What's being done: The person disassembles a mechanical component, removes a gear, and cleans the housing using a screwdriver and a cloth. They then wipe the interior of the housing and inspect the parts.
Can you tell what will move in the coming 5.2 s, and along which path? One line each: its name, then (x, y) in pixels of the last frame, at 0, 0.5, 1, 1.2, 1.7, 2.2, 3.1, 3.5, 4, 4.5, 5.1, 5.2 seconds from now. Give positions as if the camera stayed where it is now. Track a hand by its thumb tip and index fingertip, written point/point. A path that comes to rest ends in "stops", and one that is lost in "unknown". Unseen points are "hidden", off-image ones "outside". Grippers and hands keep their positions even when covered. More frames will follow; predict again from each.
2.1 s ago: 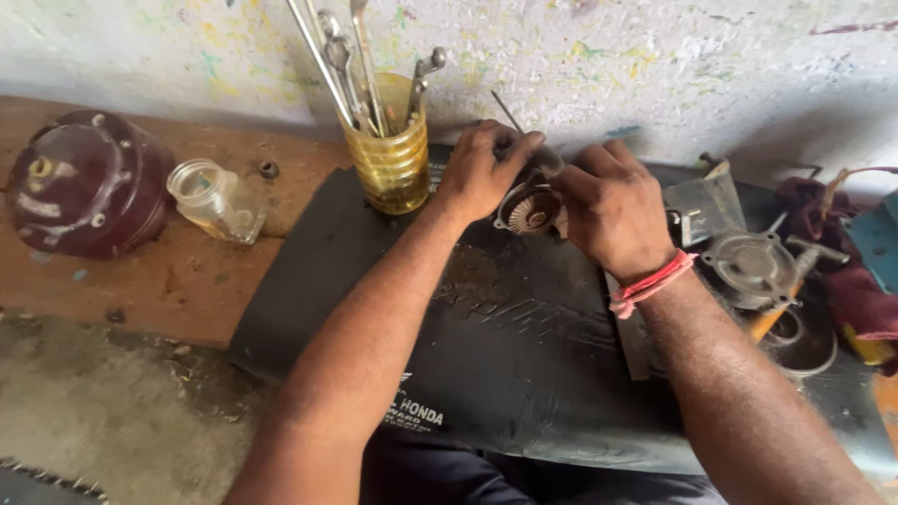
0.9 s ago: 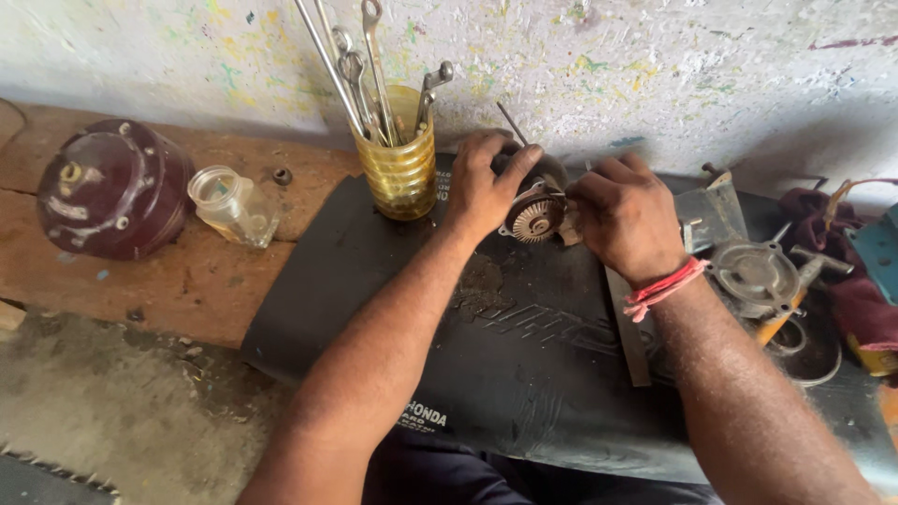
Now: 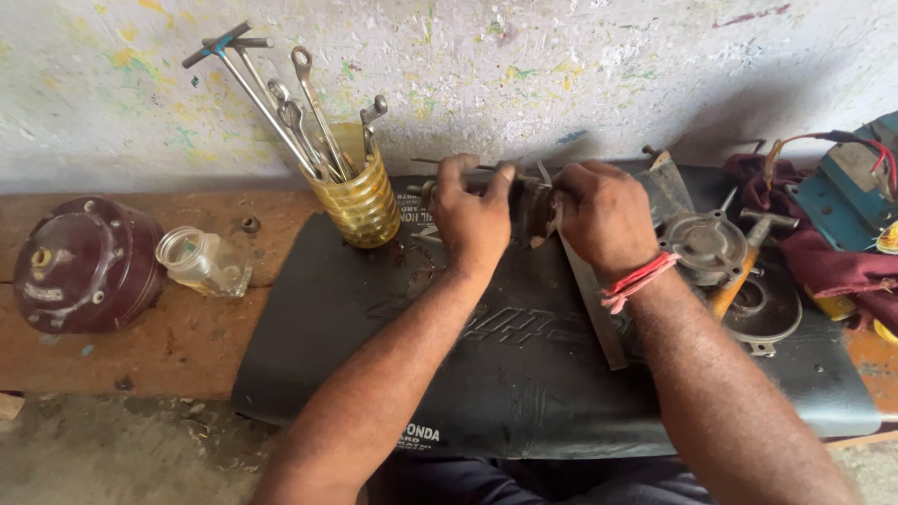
small metal pump motor with brass impeller gear: (508, 206) (498, 223) (505, 210) (512, 210) (513, 212) (517, 207) (508, 222) (504, 219) (507, 218) (512, 221) (506, 215) (513, 217)
small thin screwdriver: (589, 196) (595, 205) (560, 219) (560, 222) (583, 210) (573, 242) (556, 211) (560, 218) (563, 220) (569, 209) (561, 208) (562, 203)
left hand: (507, 165)/(476, 159) (506, 206)/(489, 185) (511, 180)/(484, 176) (510, 185)/(485, 177) (515, 187)/(490, 178) (514, 182)/(489, 178) (510, 191)/(486, 182) (507, 189)/(483, 185) (510, 189)/(485, 187) (516, 188)/(490, 182) (509, 189)/(486, 184) (513, 195)/(492, 179)
right hand: (564, 192)/(563, 185) (567, 209)/(552, 182) (558, 232)/(552, 212) (558, 230)/(551, 212) (555, 229)/(553, 217) (566, 252)/(560, 233) (560, 236)/(555, 218) (553, 237)/(551, 217) (559, 238)/(554, 217) (556, 223)/(555, 210) (556, 222)/(550, 206) (547, 194)/(546, 186)

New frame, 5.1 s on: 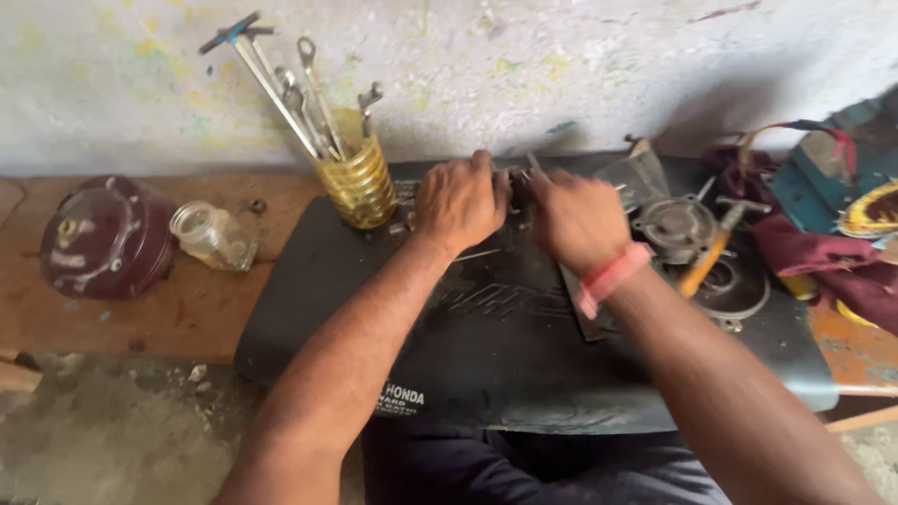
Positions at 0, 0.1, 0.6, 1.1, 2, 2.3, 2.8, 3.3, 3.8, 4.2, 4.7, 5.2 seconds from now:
small metal pump motor with brass impeller gear: (501, 201) (507, 202) (497, 197) (487, 191) (494, 196) (511, 186) stops
small thin screwdriver: (550, 194) (552, 189) (560, 165) (564, 165) (549, 185) (554, 188) (563, 222) (549, 228) (545, 229) (548, 231) (556, 224) (554, 222)
left hand: (503, 177)/(483, 173) (506, 182)/(488, 168) (503, 165)/(490, 154) (470, 163)/(461, 142) (516, 158)/(503, 144) (524, 240)/(539, 181) (540, 226)/(535, 173) (536, 223)/(538, 171) (545, 215)/(534, 167) (535, 218)/(536, 166) stops
right hand: (546, 206)/(541, 192) (539, 181)/(539, 175) (553, 186)/(557, 183) (551, 184)/(546, 167) (542, 202)/(549, 187) (549, 201)/(554, 186) (564, 234)/(565, 218) (550, 243)/(547, 218) (541, 246)/(542, 226) (541, 243)/(537, 217) (558, 239)/(558, 215) (557, 234)/(553, 218)

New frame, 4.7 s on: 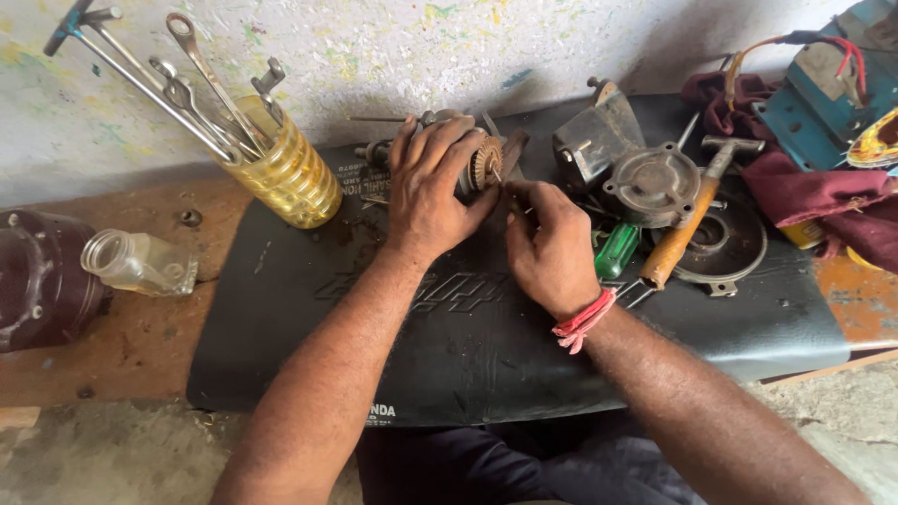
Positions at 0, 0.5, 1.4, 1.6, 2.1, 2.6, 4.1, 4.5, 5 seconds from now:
left hand: (492, 186)/(479, 134) (493, 185)/(480, 133) (490, 186)/(477, 134) (496, 186)/(479, 136) (497, 180)/(475, 133) (495, 180)/(478, 135) (498, 186)/(478, 133) (497, 188)/(480, 133) (492, 207)/(481, 131)
right hand: (515, 215)/(511, 187) (515, 209)/(506, 191) (512, 208)/(507, 192) (514, 210)/(506, 195) (516, 194)/(514, 176) (511, 194)/(502, 175) (511, 204)/(509, 185) (517, 209)/(511, 192) (527, 195)/(527, 175)

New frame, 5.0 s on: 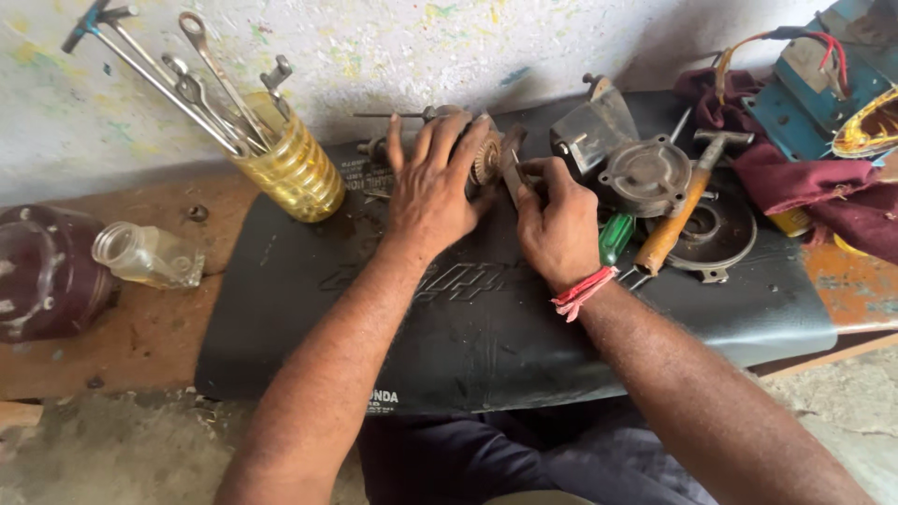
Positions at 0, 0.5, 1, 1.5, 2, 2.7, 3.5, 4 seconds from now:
small thin screwdriver: (525, 180) (518, 188) (508, 183) (499, 188) stops
left hand: (491, 197)/(481, 121) (476, 218)/(473, 141) (481, 209)/(475, 149) (482, 196)/(470, 150) (482, 186)/(467, 154) (485, 182)/(467, 154) stops
right hand: (525, 183)/(525, 163) (527, 200)/(522, 180) (510, 188)/(512, 179) (503, 192)/(489, 177) (502, 186)/(493, 168) (504, 189)/(493, 171) (494, 204)/(486, 177) (505, 204)/(494, 176)

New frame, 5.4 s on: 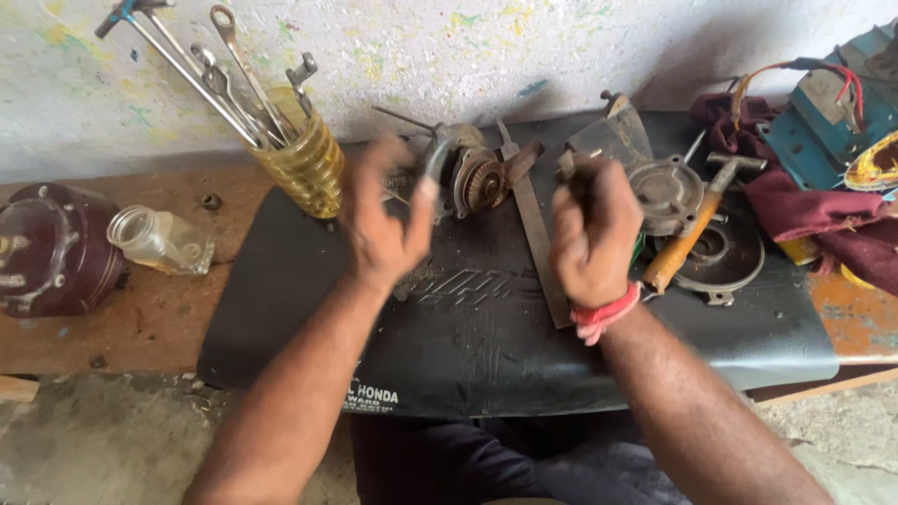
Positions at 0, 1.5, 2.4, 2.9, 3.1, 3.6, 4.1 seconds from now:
small thin screwdriver: (579, 168) (356, 244) stops
brown piece of emery cloth: (521, 163) (539, 163) (507, 189) (505, 187) (504, 200) (506, 211) (492, 182)
left hand: (430, 174)/(401, 138) (462, 138)/(459, 129) (464, 133)/(441, 117) (469, 154)/(437, 102) stops
right hand: (565, 192)/(563, 168) (539, 169)/(555, 170) (499, 201)/(499, 183) (503, 218)/(488, 199) (506, 195)/(513, 188) (503, 194)/(505, 184) (509, 197)/(501, 187)

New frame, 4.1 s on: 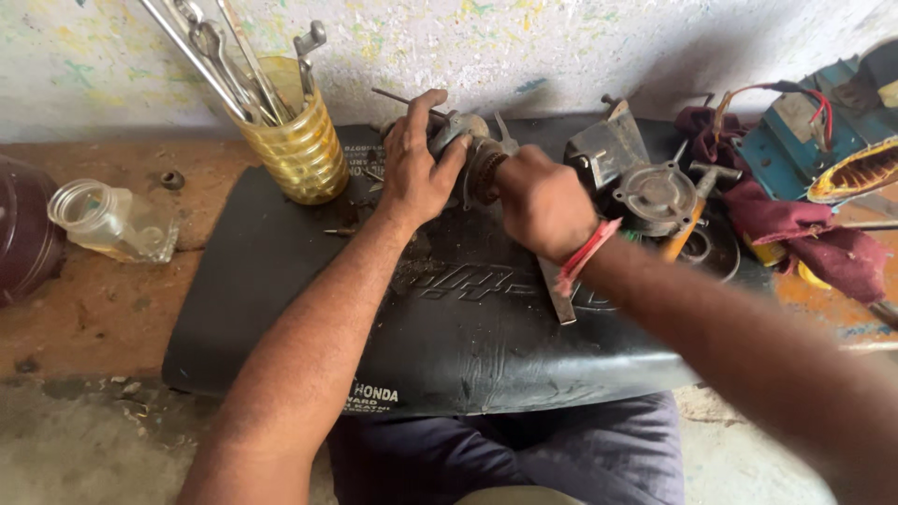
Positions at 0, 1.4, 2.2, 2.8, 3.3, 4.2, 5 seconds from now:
brown piece of emery cloth: (495, 171) (551, 202) (504, 172) (496, 186) (497, 210) (501, 175) (509, 209)
right hand: (512, 187)/(507, 176) (560, 154)/(552, 160) (516, 211)/(496, 184) (511, 194)/(501, 169) (515, 197)/(519, 174) (520, 204)/(501, 189) (510, 184)/(506, 173)

